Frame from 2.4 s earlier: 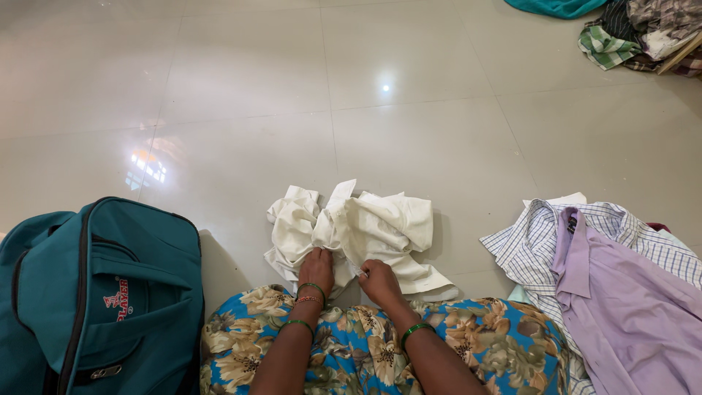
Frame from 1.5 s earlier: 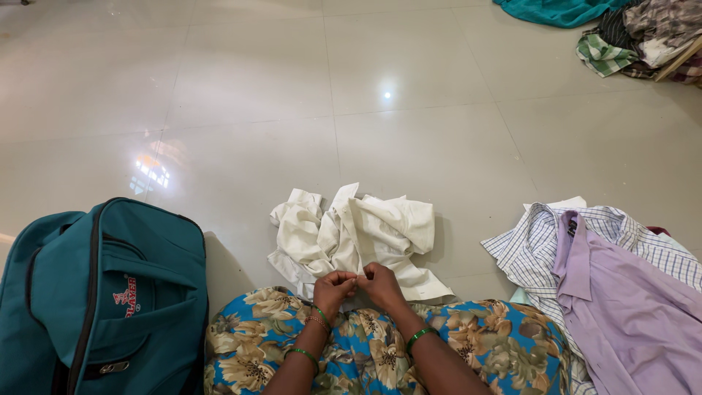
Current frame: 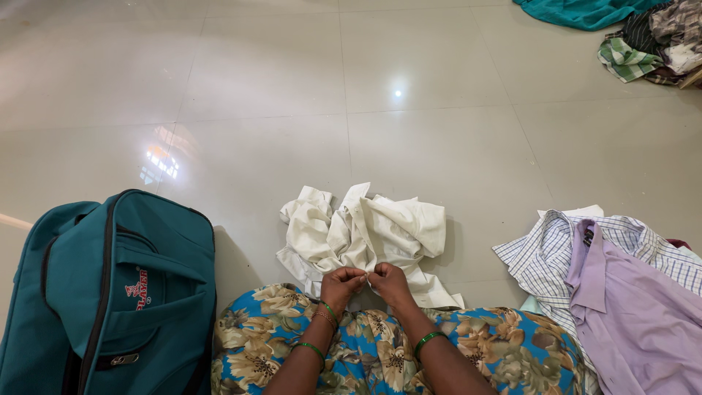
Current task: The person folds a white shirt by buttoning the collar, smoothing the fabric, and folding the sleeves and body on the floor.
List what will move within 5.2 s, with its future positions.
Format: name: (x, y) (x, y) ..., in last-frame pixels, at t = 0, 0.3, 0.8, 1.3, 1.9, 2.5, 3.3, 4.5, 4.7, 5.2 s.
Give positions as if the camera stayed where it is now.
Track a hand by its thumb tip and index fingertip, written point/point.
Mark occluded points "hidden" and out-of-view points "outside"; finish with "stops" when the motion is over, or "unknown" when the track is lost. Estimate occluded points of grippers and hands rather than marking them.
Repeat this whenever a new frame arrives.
left hand: (364, 277)/(364, 274) (362, 275)/(362, 271) (361, 271)/(360, 265) (363, 273)/(362, 268) (362, 272)/(360, 265) (362, 272)/(361, 268) (361, 271)/(362, 269) (355, 232)/(351, 227) (349, 236)/(349, 229) (336, 263)/(340, 260)
right hand: (368, 275)/(372, 279) (368, 274)/(371, 278) (368, 270)/(368, 273) (368, 270)/(368, 272) (369, 269)/(370, 273) (372, 273)/(370, 275) (363, 273)/(369, 271) (374, 261)/(375, 256) (375, 263)/(373, 257) (378, 270)/(378, 267)

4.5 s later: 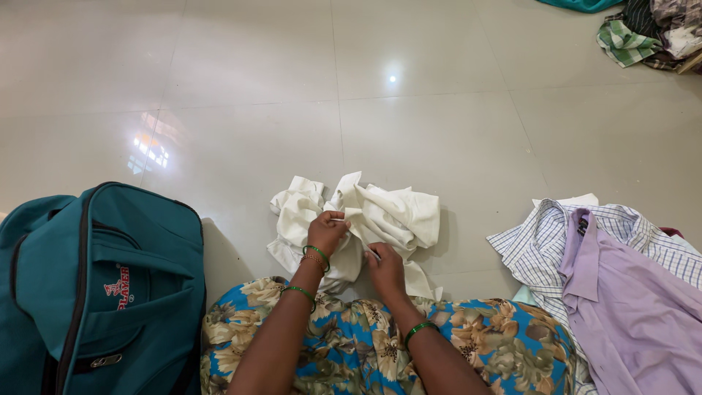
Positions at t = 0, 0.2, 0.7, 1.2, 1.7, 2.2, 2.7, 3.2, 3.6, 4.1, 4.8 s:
left hand: (348, 223)/(344, 218) (343, 228)/(342, 220) (330, 256)/(333, 252) (327, 262)/(332, 255) (343, 268)/(345, 263) (345, 265)/(351, 259) (342, 260)/(348, 248) (355, 269)/(361, 247) (352, 268)/(358, 261) (350, 266)/(355, 261) (355, 262)/(347, 253)
right hand: (368, 253)/(370, 248) (369, 255)/(367, 249) (372, 262)/(372, 259) (370, 268)/(373, 269) (363, 267)/(363, 266) (371, 260)/(367, 256) (379, 254)/(374, 250) (369, 265)/(365, 260) (359, 274)/(362, 267) (360, 276)/(363, 272) (360, 262)/(363, 262)

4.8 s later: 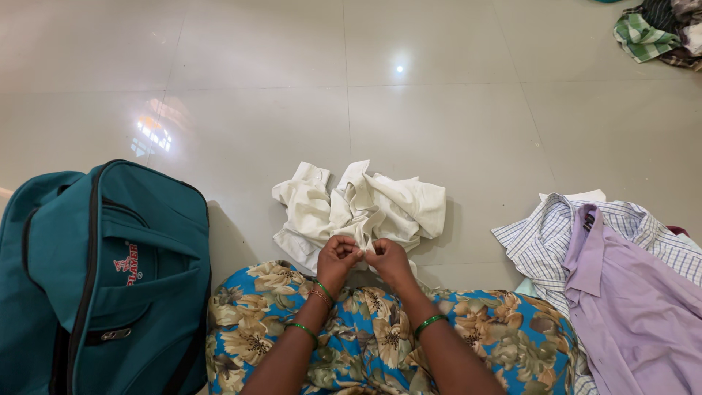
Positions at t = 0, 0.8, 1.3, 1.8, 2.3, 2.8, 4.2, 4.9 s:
left hand: (360, 253)/(353, 243) (358, 252)/(358, 248) (357, 252)/(356, 249) (362, 256)/(364, 252) (362, 245)/(361, 242) (363, 211)/(357, 205) (336, 248)/(337, 247) (347, 262)/(348, 258)
right hand: (366, 253)/(369, 253) (365, 254)/(366, 254) (366, 255)/(363, 255) (364, 257)/(371, 257) (370, 248)/(370, 248) (381, 234)/(377, 237) (370, 260)/(373, 257) (360, 265)/(365, 267)

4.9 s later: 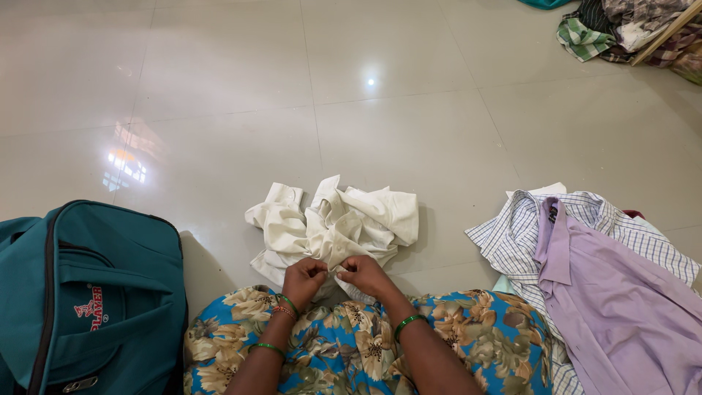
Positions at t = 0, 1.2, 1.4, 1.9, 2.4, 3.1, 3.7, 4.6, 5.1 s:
right hand: (338, 276)/(344, 277) (341, 269)/(343, 266) (340, 269)/(344, 267) (340, 264)/(344, 262) (336, 266)/(341, 263) stops

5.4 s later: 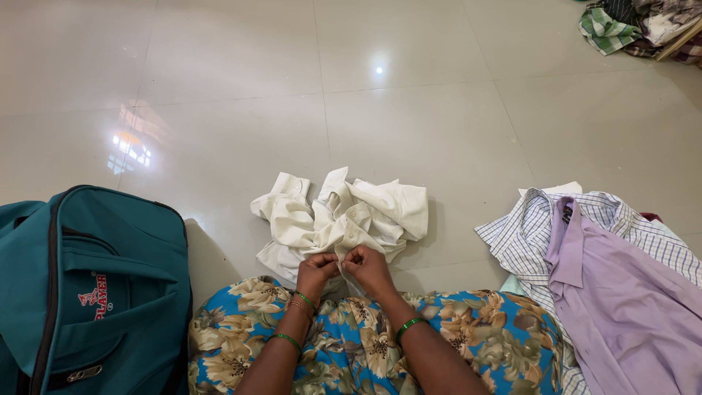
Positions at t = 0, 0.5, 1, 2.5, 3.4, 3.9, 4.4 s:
left hand: (339, 261)/(340, 258) (337, 257)/(336, 254) (340, 264)/(335, 263) (315, 211)/(309, 205) (334, 249)/(333, 231) (345, 236)/(343, 222) (345, 223)/(350, 220)
right hand: (344, 264)/(347, 263) (342, 259)/(347, 259) (351, 255)/(353, 254) (363, 200)/(359, 194) (379, 255)/(387, 241) (378, 249)/(382, 244) (378, 242)/(371, 242)

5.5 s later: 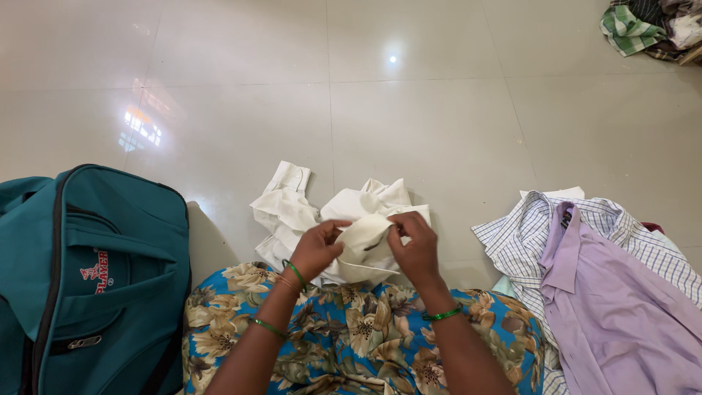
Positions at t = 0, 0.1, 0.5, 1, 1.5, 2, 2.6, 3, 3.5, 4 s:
left hand: (342, 245)/(348, 227) (340, 248)/(339, 242) (334, 240)/(339, 236) (332, 238)/(337, 224) (349, 259)/(348, 250) (332, 252)/(338, 245) (358, 238)/(360, 212) (327, 203)/(326, 188) (356, 228)/(359, 203) (346, 273)/(339, 236)
right hand: (392, 226)/(390, 219) (399, 224)/(398, 218) (394, 231)/(386, 219) (382, 230)/(382, 214) (395, 224)/(390, 213) (402, 218)/(397, 207) (375, 238)/(371, 226) (368, 263)/(380, 270) (365, 239)/(375, 216) (394, 234)/(390, 217)

